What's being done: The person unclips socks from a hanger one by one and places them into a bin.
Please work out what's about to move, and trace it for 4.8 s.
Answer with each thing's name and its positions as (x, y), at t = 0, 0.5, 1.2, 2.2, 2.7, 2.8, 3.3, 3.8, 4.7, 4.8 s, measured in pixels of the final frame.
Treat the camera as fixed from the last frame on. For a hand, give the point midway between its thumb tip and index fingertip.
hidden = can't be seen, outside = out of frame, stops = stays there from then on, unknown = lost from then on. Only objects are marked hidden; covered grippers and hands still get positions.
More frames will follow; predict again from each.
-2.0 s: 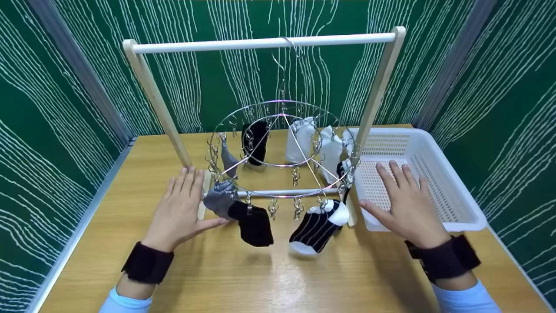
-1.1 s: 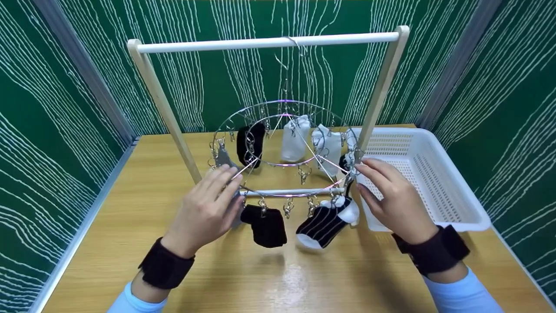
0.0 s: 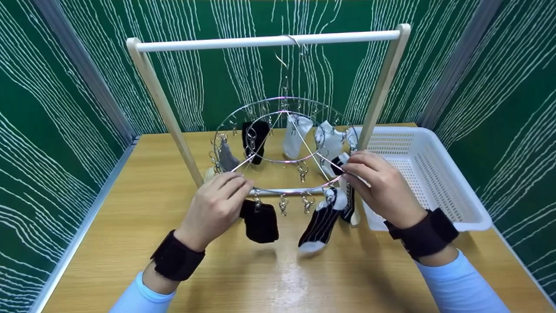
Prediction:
black sock with white stripes: (321, 223) (321, 223) (321, 223) (321, 223) (321, 223) (307, 226) (305, 226) (307, 226) (315, 236) (318, 238)
left hand: (260, 184) (284, 200) (312, 203) (319, 206) (319, 203) (319, 203) (320, 204) (320, 204) (316, 203) (315, 202)
right hand: (354, 171) (343, 179) (332, 183) (336, 185) (338, 209) (337, 210) (327, 216) (323, 218) (329, 227) (332, 230)

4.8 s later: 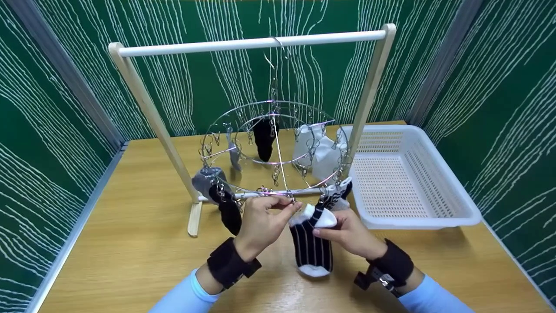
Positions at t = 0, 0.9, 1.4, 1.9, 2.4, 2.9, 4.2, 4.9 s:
black sock with white stripes: (312, 241) (368, 206) (390, 167) (393, 149) (377, 171) (382, 190) (385, 206) (385, 206)
left hand: (309, 204) (304, 202) (301, 202) (299, 202) (298, 202) (297, 202) (292, 200) (283, 197)
right hand: (326, 230) (383, 195) (407, 153) (404, 135) (383, 156) (388, 175) (387, 141) (355, 159)

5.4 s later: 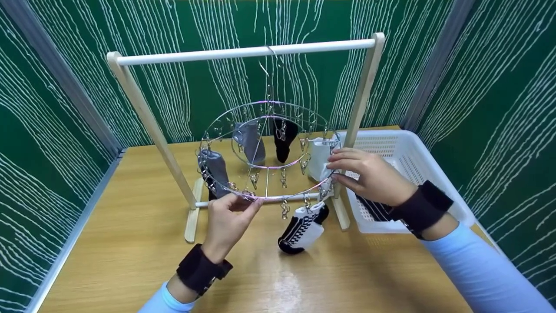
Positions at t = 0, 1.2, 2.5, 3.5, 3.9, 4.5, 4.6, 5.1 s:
black and white checkered sock: (303, 229) (303, 229) (303, 229) (303, 229) (303, 229) (303, 229) (303, 229) (282, 227)
left hand: (270, 200) (275, 217) (298, 208) (297, 207) (298, 206) (300, 202) stops
right hand: (341, 171) (330, 183) (327, 184) (330, 182) (336, 183) (328, 210) (326, 212) (311, 221)

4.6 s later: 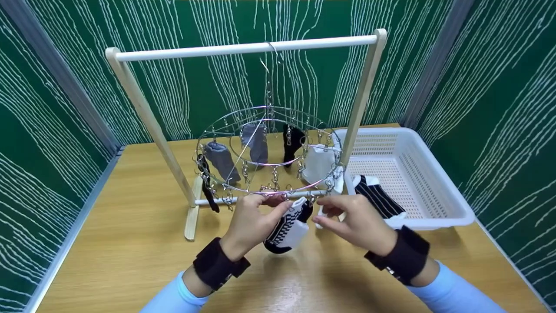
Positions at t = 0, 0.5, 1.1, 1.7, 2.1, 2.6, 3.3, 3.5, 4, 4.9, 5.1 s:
black and white checkered sock: (288, 228) (287, 226) (290, 231) (296, 237) (304, 250) (326, 235) (372, 185) (379, 178) (388, 170) (376, 188) (376, 188)
left hand: (301, 200) (301, 199) (300, 199) (299, 202) (298, 200) (296, 200) (291, 200) stops
right hand: (326, 210) (312, 219) (306, 224) (313, 234) (319, 245) (342, 232) (393, 177) (400, 166) (405, 162) (381, 177) (380, 175)

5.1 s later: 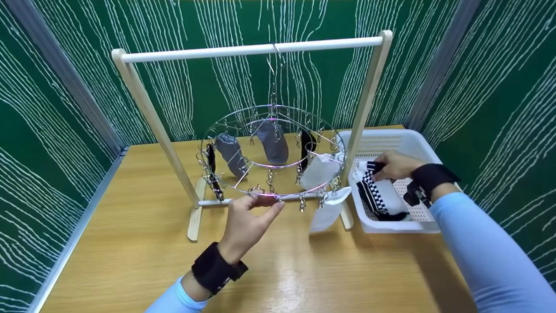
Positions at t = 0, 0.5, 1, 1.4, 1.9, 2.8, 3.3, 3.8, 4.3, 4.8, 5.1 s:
black and white checkered sock: (381, 190) (380, 191) (382, 194) (381, 196) (377, 205) stops
left hand: (292, 201) (291, 201) (291, 202) (290, 201) (288, 201) (275, 199) (265, 196) (253, 192) (265, 204) (302, 213) (306, 204)
right hand: (384, 178) (383, 173) (386, 179) (389, 188) (384, 160) (360, 163) (344, 173) (340, 179) (335, 182) stops

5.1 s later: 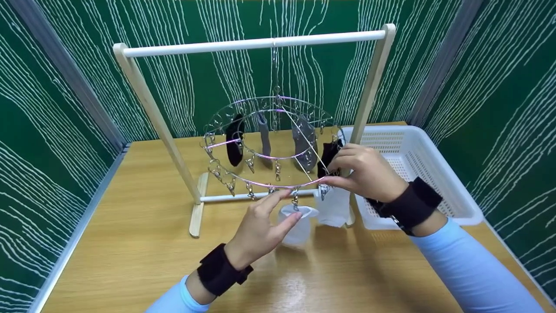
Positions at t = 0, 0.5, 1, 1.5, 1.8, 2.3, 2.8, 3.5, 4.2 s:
white sock: (297, 227) (297, 227) (297, 227) (297, 227) (297, 227) (297, 222) (302, 228) (308, 231) (332, 230)
right hand: (335, 178) (333, 180) (335, 176) (339, 191) (330, 210) (314, 213) (313, 217) (317, 223) (340, 222)

